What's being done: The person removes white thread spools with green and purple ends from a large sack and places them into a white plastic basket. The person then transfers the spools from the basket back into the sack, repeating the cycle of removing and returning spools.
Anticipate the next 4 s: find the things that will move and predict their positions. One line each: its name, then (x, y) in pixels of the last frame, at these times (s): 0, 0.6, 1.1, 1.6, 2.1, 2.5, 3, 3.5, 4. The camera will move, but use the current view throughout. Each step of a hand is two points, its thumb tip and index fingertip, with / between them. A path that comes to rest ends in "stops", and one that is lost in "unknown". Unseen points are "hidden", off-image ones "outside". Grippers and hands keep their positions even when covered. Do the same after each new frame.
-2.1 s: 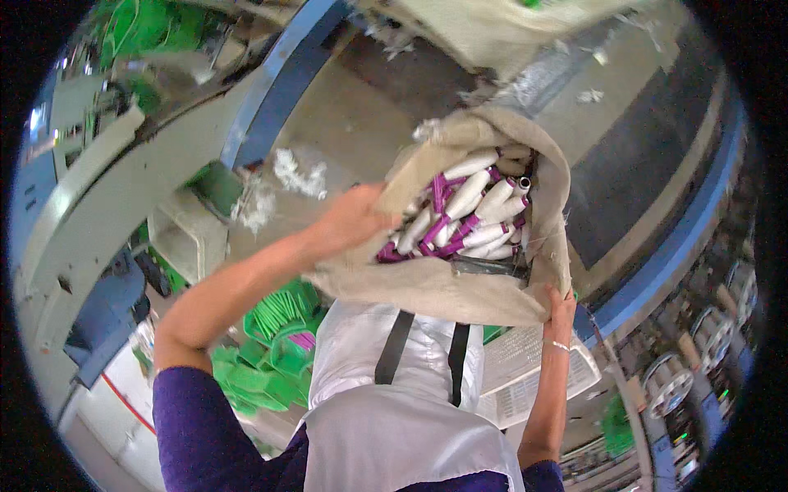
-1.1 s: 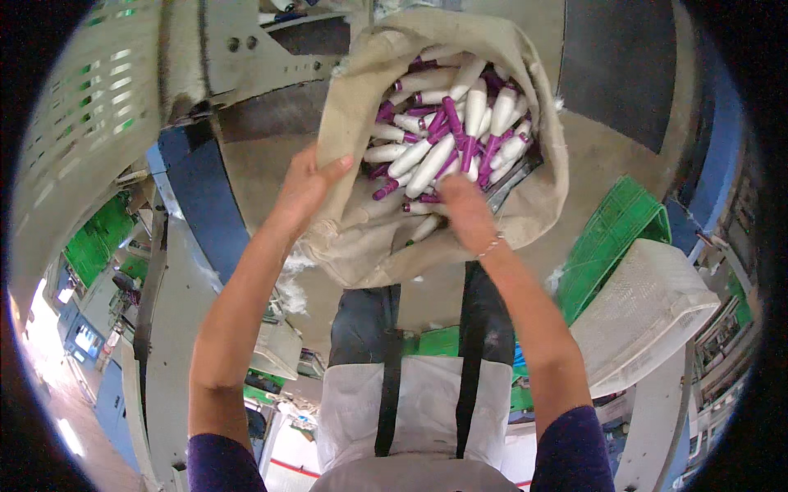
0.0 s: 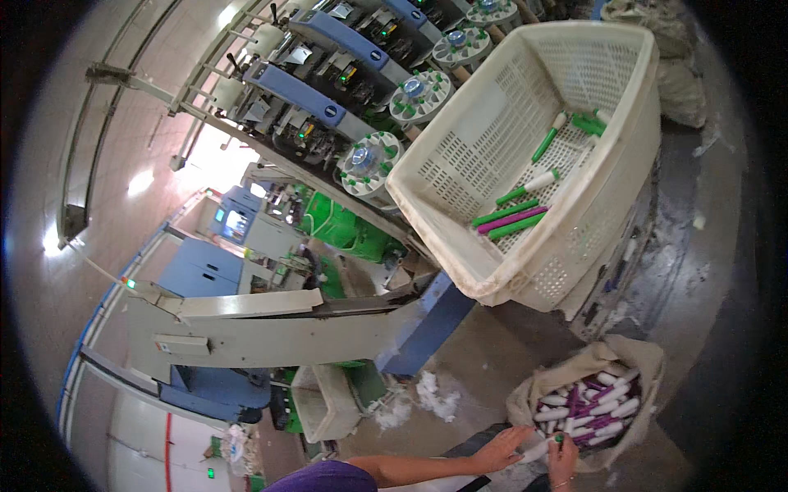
white thread spool with green end: (542, 448) (490, 410) (425, 263) (485, 113) (399, 87) (409, 109) (396, 110) stops
left hand: (521, 453)/(532, 429) (431, 331)/(455, 355) (315, 218)/(322, 225) (348, 154)/(355, 161) (378, 161)/(368, 154) (381, 160)/(373, 154) (376, 162)/(367, 156) (460, 385)/(457, 361) (576, 373)/(567, 359)
right hand: (551, 441)/(558, 436) (497, 472)/(517, 443) (445, 304)/(456, 299) (499, 78)/(515, 92) (398, 73)/(411, 75) (402, 98)/(413, 94) (412, 102)/(395, 94) outside (601, 460)/(602, 474)

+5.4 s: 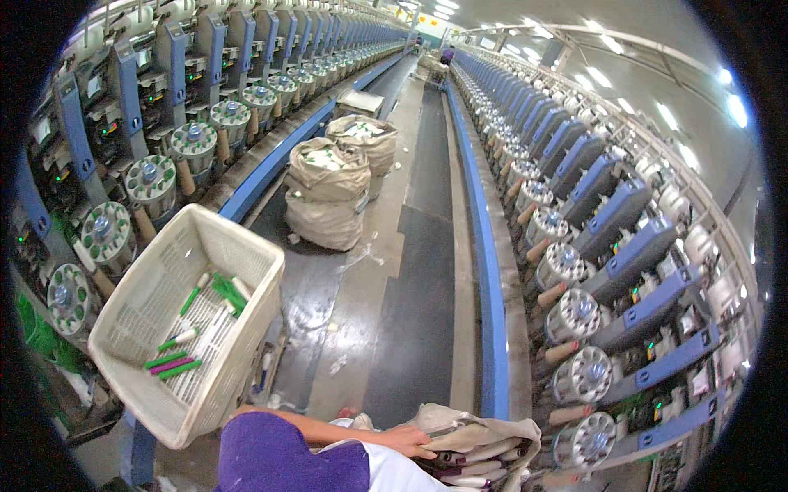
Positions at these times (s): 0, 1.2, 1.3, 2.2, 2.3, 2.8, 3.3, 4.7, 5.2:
canvas sack of purple-ended spools: (470, 453) (397, 147) (383, 126) (321, 165) stops
canvas sack of green-ended spools: (363, 139) (363, 139) (363, 139) (363, 139) (363, 139) (363, 139) (362, 134) (368, 125) (397, 106)
left hand: (437, 457)/(419, 452) (375, 140)/(372, 147) (364, 118)/(363, 125) (325, 150)/(318, 151) (328, 142)/(321, 142) (400, 139)/(394, 140) (381, 141)/(379, 151) (395, 149)/(393, 160) (403, 137)/(396, 141)
right hand: (500, 421)/(499, 421) (440, 144)/(443, 152) (423, 115)/(426, 122) (391, 138)/(389, 141) (406, 139)/(406, 142) (393, 114)/(393, 117) (353, 131)/(348, 130) (351, 120)/(346, 119) (405, 101)/(396, 100)

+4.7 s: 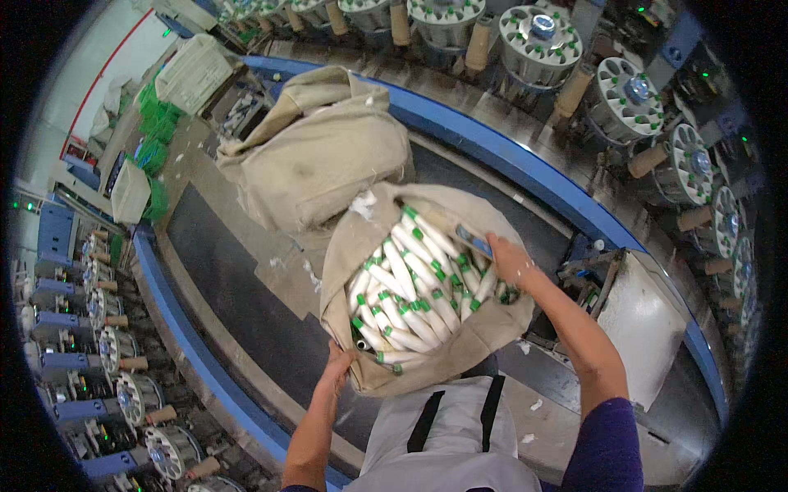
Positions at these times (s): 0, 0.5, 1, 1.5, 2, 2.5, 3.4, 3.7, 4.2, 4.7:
canvas sack of green-ended spools: (421, 289) (425, 382) (470, 489) (541, 490) (646, 365) (652, 340) (640, 328) stops
left hand: (359, 352)/(337, 334) (338, 371)/(334, 344) (442, 453)/(458, 442) (530, 442)/(551, 432) (606, 332)/(618, 284) (655, 329)/(656, 309) (395, 444)/(391, 430) (351, 431)/(349, 418) (274, 376)/(277, 375) (248, 185)/(239, 166)
right hand: (496, 261)/(491, 241) (512, 471)/(529, 441) outside outside (662, 412)/(671, 406) (673, 359)/(678, 354) unknown

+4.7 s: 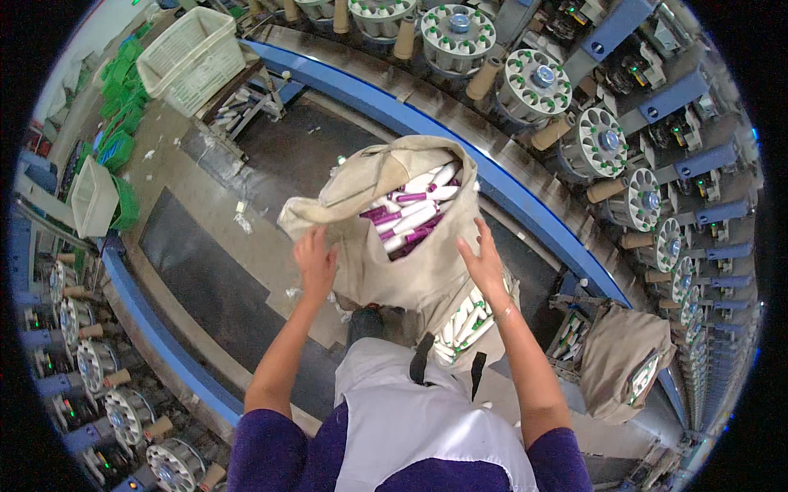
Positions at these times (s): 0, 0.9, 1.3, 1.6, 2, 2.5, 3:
canvas sack of purple-ended spools: (392, 221) (419, 229) (574, 337) (671, 391) (648, 382) (650, 376) (651, 383)
small metal cart: (573, 335) (573, 335) (573, 335) (580, 327) (589, 317) (600, 305) (601, 332)
left hand: (334, 255)/(323, 232) (375, 189)/(358, 192) (633, 300)/(619, 279) (727, 357)/(726, 341) (645, 356)/(647, 353) (651, 365)/(654, 364) (656, 378)/(658, 375)
right hand: (455, 240)/(478, 215) (466, 283)/(464, 297) (614, 372)/(594, 368) (702, 398)/(691, 395) (643, 401)/(651, 402) (644, 404)/(653, 405) (626, 412)/(639, 423)

